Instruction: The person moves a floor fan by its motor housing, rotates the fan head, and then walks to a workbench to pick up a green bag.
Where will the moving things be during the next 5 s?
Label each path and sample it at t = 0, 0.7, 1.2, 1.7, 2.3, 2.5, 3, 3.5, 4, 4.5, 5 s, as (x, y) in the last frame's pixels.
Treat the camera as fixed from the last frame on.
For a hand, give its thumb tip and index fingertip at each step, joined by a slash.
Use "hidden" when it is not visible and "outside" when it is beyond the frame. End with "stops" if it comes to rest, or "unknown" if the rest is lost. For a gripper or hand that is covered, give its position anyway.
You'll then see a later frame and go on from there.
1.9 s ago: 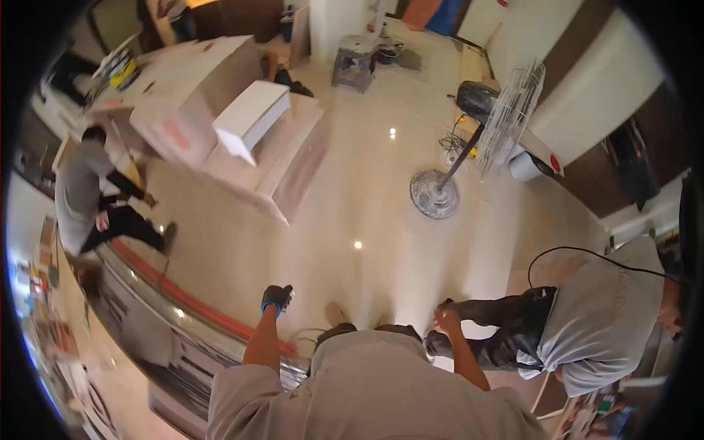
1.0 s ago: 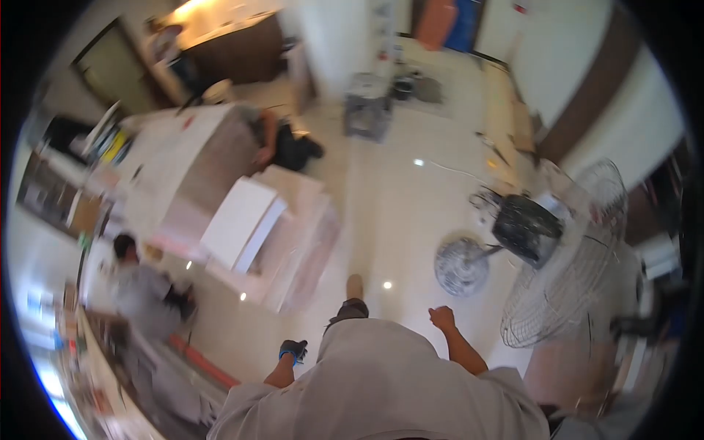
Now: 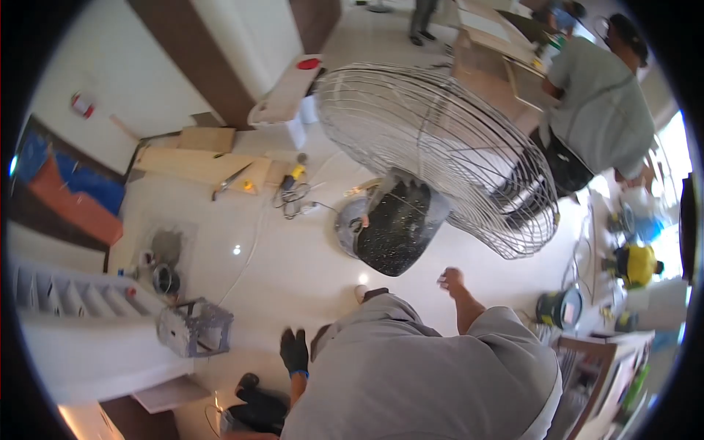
black pedestal fan with wire cage: (411, 203) (430, 214) (455, 190) (426, 165) (414, 157) (414, 156) (407, 154) (386, 133) (381, 94) (369, 90) (381, 87)
left hand: (302, 335)/(291, 330) (394, 243)/(414, 214) (438, 155)/(439, 147) (424, 132)/(427, 132) (429, 137)/(434, 138) (430, 137)/(435, 139) (430, 134)/(433, 137) (417, 124)/(422, 127) (379, 113)/(377, 76) (363, 99)/(354, 71) (354, 52)/(356, 46)
right hand: (445, 270)/(443, 270) (499, 315)/(501, 305) (475, 310)/(473, 309) (441, 314)/(446, 320) (423, 308)/(438, 331) (424, 309)/(438, 332) (422, 301)/(439, 326) (419, 280)/(439, 307) (420, 248)/(436, 260) (395, 231)/(412, 242) (394, 155)/(414, 161)

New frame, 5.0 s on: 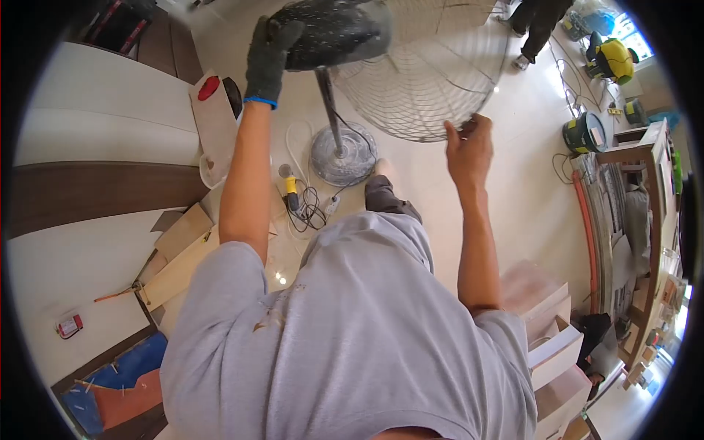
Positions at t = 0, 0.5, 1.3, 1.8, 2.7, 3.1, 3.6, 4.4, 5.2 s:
black pedestal fan with wire cage: (368, 49) (307, 11) (306, 11) (304, 18) (305, 27) (268, 18) (250, 21) (321, 53) (370, 203)
left hand: (293, 29)/(282, 21) (229, 32)/(230, 23) (228, 20)/(230, 17) (239, 27)/(231, 25) (244, 23)/(232, 19) (236, 9)/(226, 5) (205, 17)/(214, 9) (244, 46)/(252, 45) (276, 165)/(290, 142)
right hand: (448, 123)/(471, 117) (386, 82)/(404, 72) (375, 80)/(395, 87) (367, 104)/(385, 117) (399, 81)/(431, 41) (360, 33)/outside (319, 19)/outside (450, 108)/(465, 72) (538, 262)/(561, 243)

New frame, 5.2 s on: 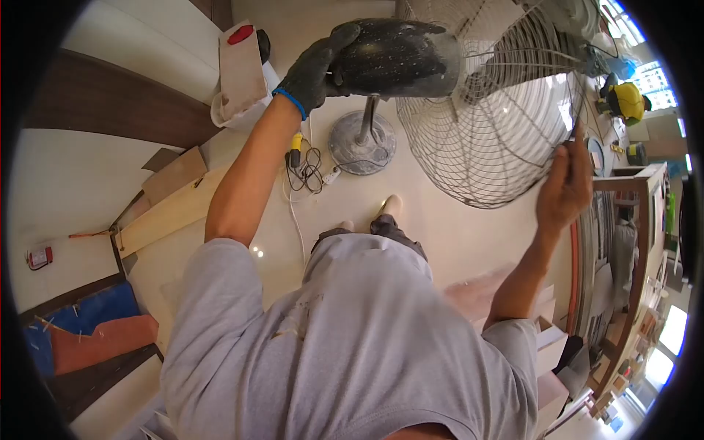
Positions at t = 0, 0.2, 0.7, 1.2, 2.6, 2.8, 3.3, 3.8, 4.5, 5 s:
black pedestal fan with wire cage: (431, 71) (426, 132) (496, 211) (527, 235) (534, 264) (534, 257) (538, 267) (545, 258) (550, 226) (549, 218)
left hand: (354, 32)/(357, 35) (339, 93)/(352, 102) (431, 217)/(408, 172) (449, 235)/(420, 179) (444, 286)/(460, 232) (454, 292)/(476, 242) (495, 288)/(523, 259) (500, 292)/(542, 279) (512, 224)/(501, 143) (514, 186)/(498, 111)
right hand: (565, 147)/(580, 124) (592, 217)/(610, 192) (599, 275)/(614, 259) (587, 290)/(603, 277) (584, 323)/(608, 323) (586, 315)/(609, 316) (591, 299)/(609, 297) (597, 287)/(615, 283) (581, 281)/(607, 286) (576, 286)/(608, 294)

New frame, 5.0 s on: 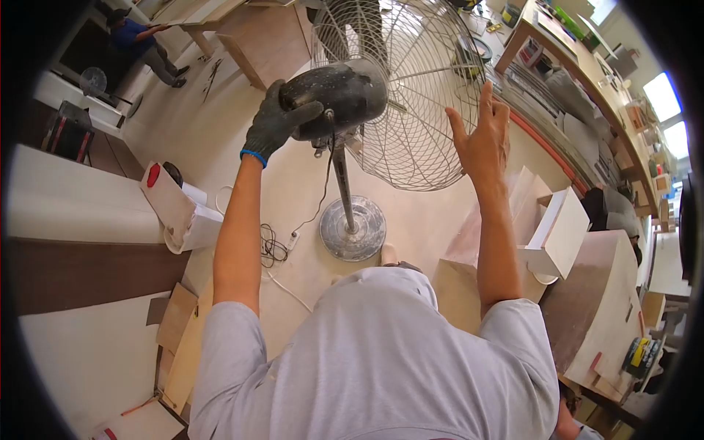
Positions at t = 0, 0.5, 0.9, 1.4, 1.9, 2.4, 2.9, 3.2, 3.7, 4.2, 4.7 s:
black pedestal fan with wire cage: (361, 99) (368, 100) (385, 97) (378, 103) (307, 165) (284, 182) (268, 197) (275, 205) (271, 226) (266, 225) (266, 225)
left hand: (317, 109)/(283, 84) (314, 168)/(305, 155) (352, 185)/(350, 173) (351, 183)/(347, 182) (301, 251)/(296, 239) (273, 281)/(267, 272) (202, 292)/(200, 280) (206, 291)/(191, 271) (207, 307)/(190, 292) (253, 321)/(247, 316) (312, 362)/(315, 371)
right hand: (449, 112)/(488, 85) (454, 119)/(487, 94) (466, 117)/(489, 90) (464, 123)/(483, 95) (396, 185)/(416, 151) (345, 232)/(362, 200) (343, 246)/(363, 216) (360, 239)/(385, 207) (375, 262)/(409, 233) (395, 302)/(402, 280) (439, 345)/(445, 335)

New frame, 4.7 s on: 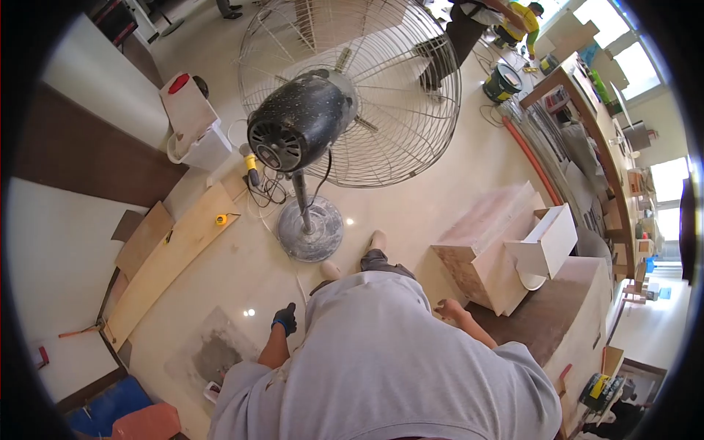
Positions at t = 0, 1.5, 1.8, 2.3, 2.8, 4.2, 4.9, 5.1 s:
black pedestal fan with wire cage: (324, 112) (324, 112) (324, 112) (324, 112) (324, 95) (293, 108) stops
left hand: (292, 301)/(293, 311) (147, 179)/(123, 171) (110, 111)/(93, 109) (288, 132)/(252, 102) (255, 84)/(247, 76) (205, 115)/(195, 108) (193, 124)/(196, 116) (199, 124)/(196, 120)
right hand: (433, 308)/(438, 302) (428, 274)/(432, 269) (429, 258)/(435, 251) (458, 152)/(462, 140) (422, 148)/(442, 129) (410, 161)/(443, 124) (417, 167)/(445, 132) (400, 171)/(429, 134)

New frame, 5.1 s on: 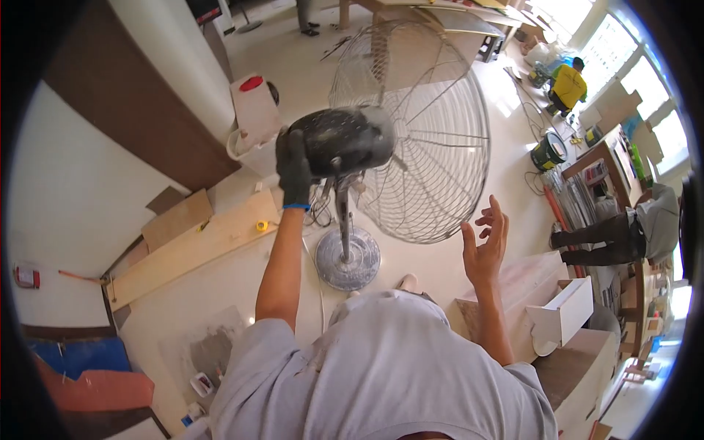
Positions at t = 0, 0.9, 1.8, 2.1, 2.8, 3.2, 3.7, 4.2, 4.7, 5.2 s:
black pedestal fan with wire cage: (368, 143) (388, 149) (380, 146) (378, 144) (378, 143) (378, 140) stops
left hand: (295, 134)/(288, 128) (336, 149)/(309, 133) (297, 191)/(292, 178) (331, 204)/(332, 191) (315, 180)/(325, 178) (304, 178)/(312, 179) (307, 182)/(316, 181) (309, 186)/(321, 173) stops
right hand: (464, 224)/(493, 198) (450, 230)/(467, 206) (438, 242)/(450, 218) (453, 229)/(476, 204) (459, 219)/(486, 198) (460, 217)/(487, 195) stops

